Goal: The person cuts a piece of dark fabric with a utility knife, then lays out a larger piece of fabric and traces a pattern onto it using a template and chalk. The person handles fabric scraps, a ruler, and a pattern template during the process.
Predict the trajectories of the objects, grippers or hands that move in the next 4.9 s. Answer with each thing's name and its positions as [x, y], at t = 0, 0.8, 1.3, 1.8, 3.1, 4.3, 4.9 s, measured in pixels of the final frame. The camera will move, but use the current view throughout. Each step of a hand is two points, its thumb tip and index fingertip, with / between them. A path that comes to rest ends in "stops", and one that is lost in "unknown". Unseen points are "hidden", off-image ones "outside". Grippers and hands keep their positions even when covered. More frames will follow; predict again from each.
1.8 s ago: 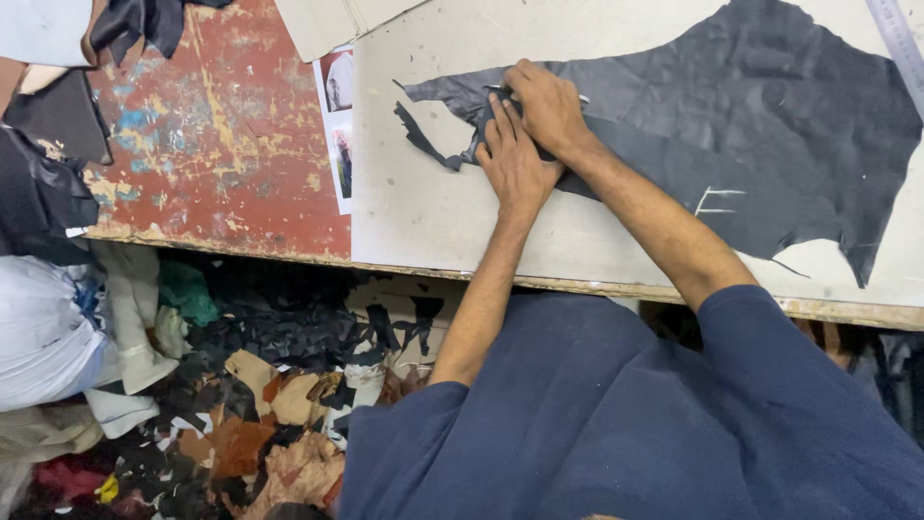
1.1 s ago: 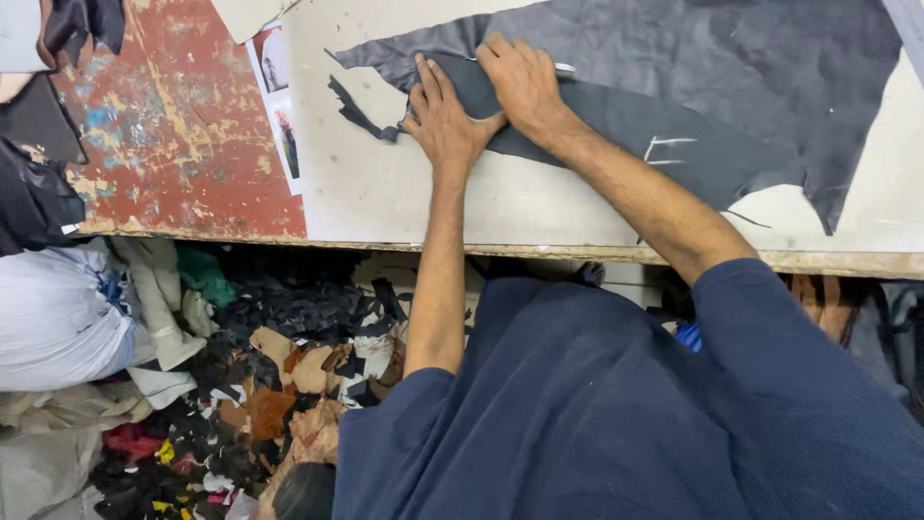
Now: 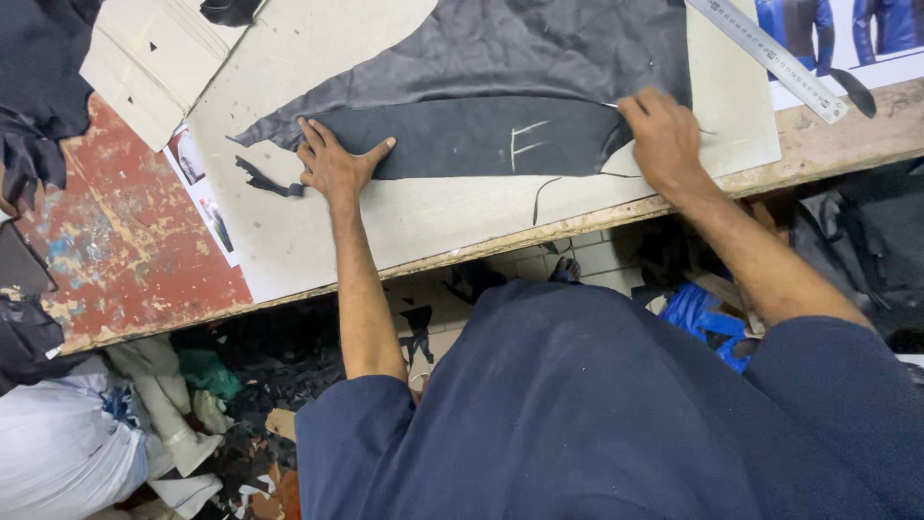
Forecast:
teal utility knife: [657, 118] [374, 84] [341, 111] hidden [713, 159] [774, 291] [903, 299]
dark template with chalk mark: [462, 137] [462, 137] [462, 137] [462, 137] [503, 145] [747, 232] outside
left hand: [396, 144]/[310, 121] [404, 149]/[368, 135] [395, 160]/[373, 152] [391, 161]/[362, 146] [463, 146]/[420, 132] [701, 127]/[715, 46] [344, 59]/[294, 62]
right hand: [642, 121]/[623, 108] [364, 96]/[348, 87] [342, 156]/[330, 162] [342, 17]/[337, 16] [703, 161]/[712, 148] [769, 249]/[769, 246] [913, 277]/[912, 273]

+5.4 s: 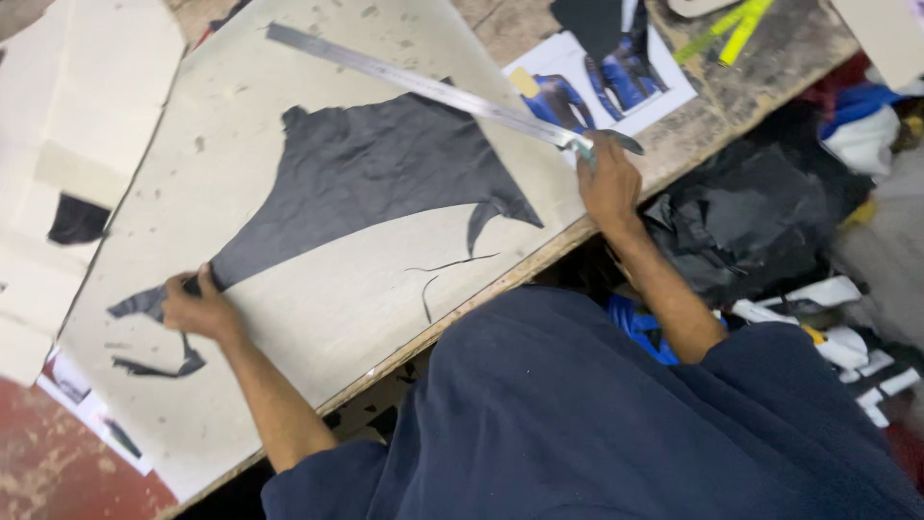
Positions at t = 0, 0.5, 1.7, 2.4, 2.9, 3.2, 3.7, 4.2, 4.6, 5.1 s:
teal utility knife: [583, 150] [593, 119] stops
large dark leather piece: [368, 170] [349, 185] [362, 172] stops
dark rectangular template strip: [589, 22] [589, 22] [589, 22] [585, 11] [552, 63] [513, 117] [533, 120] [561, 144] stops
left hand: [204, 263]/[190, 275] [215, 274]/[210, 286] [367, 161]/[343, 116] [352, 138]/[323, 102] [470, 179]/[465, 150] [443, 170]/[430, 163] [462, 144]/[440, 117] [501, 165]/[474, 129] [500, 167]/[473, 131] [474, 169]/[460, 172]
right hand: [580, 156]/[588, 132] [414, 197]/[404, 138] [401, 185]/[396, 140] [569, 44]/[567, 13] [559, 59]/[546, 58] [514, 183]/[495, 158] [576, 86]/[579, 74] [614, 122]/[615, 110] [616, 132]/[618, 110] [635, 132]/[620, 103]

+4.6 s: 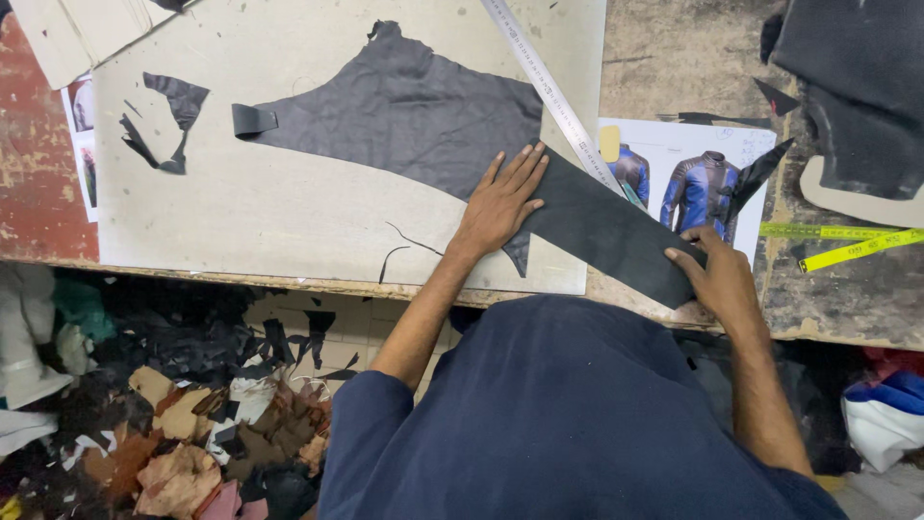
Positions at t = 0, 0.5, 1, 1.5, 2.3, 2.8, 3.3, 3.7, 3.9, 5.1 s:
teal utility knife: [631, 195] [631, 195] [631, 195] [631, 195] [631, 195] [631, 195] [638, 201] [631, 166] [505, 139] [355, 67]
dark rectangular template strip: [609, 228] [604, 222] [428, 137] [414, 131] [435, 128] stops
left hand: [543, 205]/[545, 157] [520, 190]/[507, 183] [352, 115]/[337, 116] [451, 117]/[387, 96] [454, 117]/[384, 100] [453, 114]/[383, 97] [408, 111]/[356, 94] [414, 124]/[355, 101] [423, 127]/[359, 99] [427, 144]/[356, 92]
right hand: [668, 253]/[688, 235] [681, 267]/[689, 232] [525, 151]/[517, 136] [520, 145]/[512, 129] [589, 151]/[589, 127] [684, 219]/[688, 197] [647, 209]/[655, 200] [679, 177]/[688, 167] [614, 156]/[617, 135] [376, 90]/[367, 77]

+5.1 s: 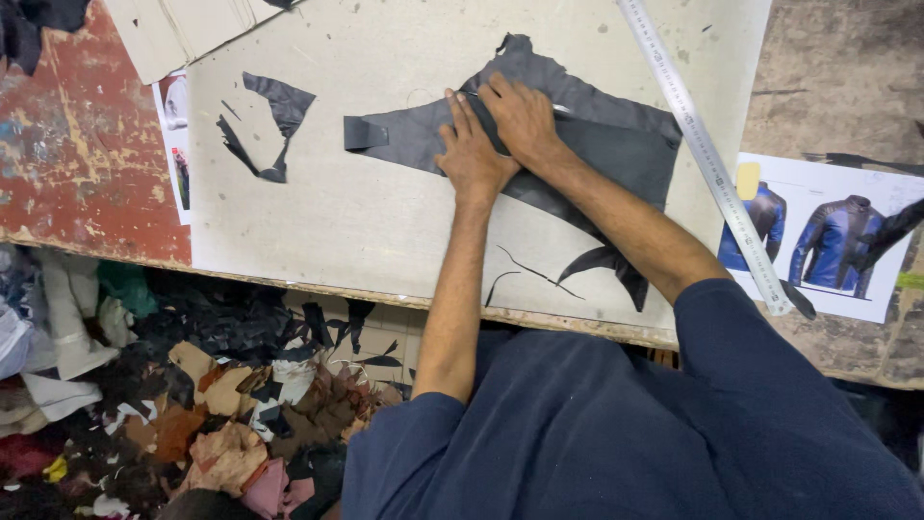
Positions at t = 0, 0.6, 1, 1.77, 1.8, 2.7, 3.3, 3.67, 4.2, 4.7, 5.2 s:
teal utility knife: [527, 104] [755, 163] [706, 88] [513, 182] [514, 183] [701, 216] [772, 355] [479, 179] [502, 208] [522, 236] [548, 265]
large dark leather piece: [556, 144] [556, 144] [556, 144] [556, 144] [556, 144] [556, 144] [556, 144] [556, 144] [556, 144] [556, 144] [633, 188]
dark rectangular template strip: [577, 156] [577, 156] [577, 156] [577, 156] [577, 156] [577, 156] [577, 156] [577, 156] [590, 109] [557, 76] [620, 147]
long steel ruler: [693, 137] [710, 132] [728, 175] stops
pointed triangular leather offcut: hidden hidden hidden hidden hidden [614, 235] [666, 284] [678, 305] stops
jagged dark leather offcut: hidden [541, 76] [557, 62] hidden hidden hidden hidden hidden hidden hidden hidden
left hand: [526, 156]/[459, 99] [531, 156]/[443, 88] [537, 149]/[455, 74] [479, 153]/[522, 132] [478, 156]/[523, 132] [446, 166]/[503, 140] [461, 147]/[510, 136] [515, 126]/[528, 103] [528, 144]/[549, 117] [519, 134]/[532, 107] [592, 140]/[626, 135]
right hand: [488, 102]/[482, 88] [718, 159]/[707, 144] [664, 86]/[657, 66] [480, 182]/[478, 182] [481, 183]/[477, 182] [688, 213]/[674, 205] [705, 312]/[706, 306] [477, 186]/[484, 166] [488, 142]/[495, 128] [516, 244]/[528, 223] [523, 317]/[554, 299]

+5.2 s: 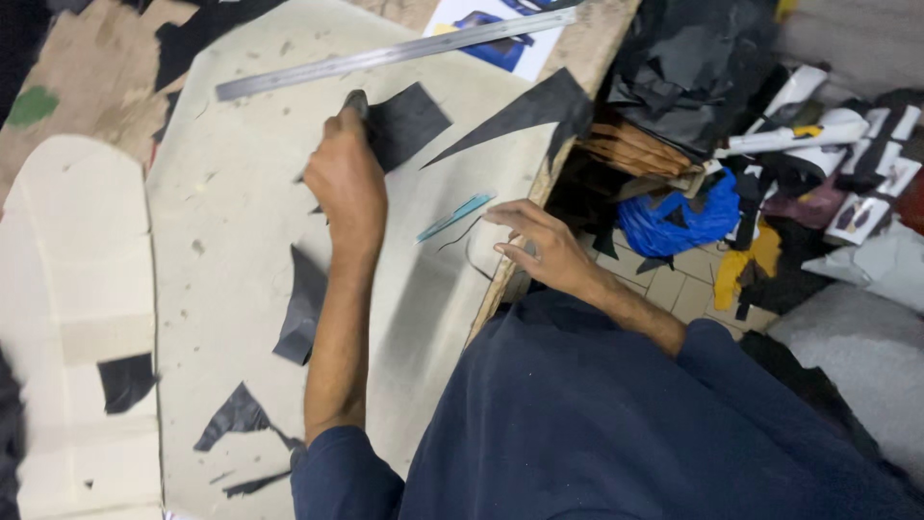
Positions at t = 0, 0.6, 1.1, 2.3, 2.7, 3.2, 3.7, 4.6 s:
teal utility knife: [455, 218] [455, 218] [455, 218] [455, 218] [442, 217] [409, 200] [389, 112] [389, 112]
large dark leather piece: [404, 123] [675, 150] [717, 18] [717, 18] hidden hidden hidden hidden
dark rectangular template strip: [364, 123] [694, 138] [716, 13] [716, 13] hidden hidden hidden hidden
ragged dark leather scrap: [238, 422] [238, 422] [238, 422] [238, 422] [238, 422] [238, 414] [287, 266] hidden
pointed triangular leather offcut: [527, 116] [527, 116] [527, 116] [539, 110] [281, 272] [282, 391] [288, 271] [416, 255]
tapered leather offcut with curled end: [300, 311] [300, 311] [300, 311] [300, 311] [300, 311] [300, 311] [313, 289] [422, 260]
left hand: [351, 144]/[355, 115] [724, 63]/[761, 57] [756, 106]/[762, 105] [496, 133]/[487, 131] [312, 328]/[304, 337] [300, 407]/[297, 414] [299, 282]/[288, 265] [511, 284]/[528, 276]
right hand: [494, 249]/[481, 214] [678, 196]/[682, 168] [726, 137]/[733, 106] [577, 80]/[566, 68] [500, 199]/[480, 189] [446, 193]/[434, 184] [389, 260]/[353, 234] [472, 239]/[455, 197]

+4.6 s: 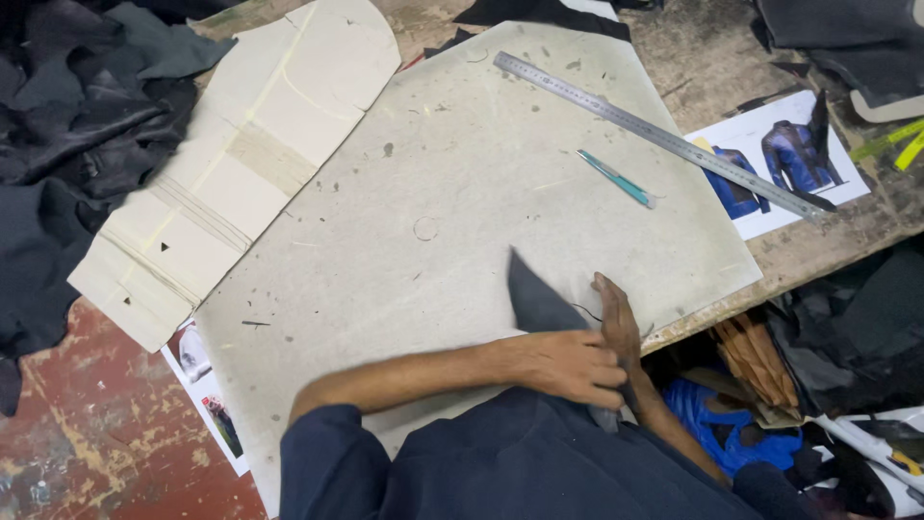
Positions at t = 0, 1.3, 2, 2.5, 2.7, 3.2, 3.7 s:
pointed triangular leather offcut: [546, 306] [519, 92] hidden hidden hidden hidden hidden
tapered leather offcut with curled end: [549, 315] [535, 126] hidden hidden hidden hidden hidden
small glossy black leather scrap: hidden [584, 58] [544, 115] [431, 232] outside hidden hidden
left hand: [598, 392]/[619, 400] [498, 52]/[507, 53] outside outside unknown
right hand: [578, 323]/[598, 282] [586, 310]/[588, 290] [547, 181]/[530, 160] [462, 297]/[434, 258] outside [448, 469]/[415, 469] [428, 450]/[415, 447]

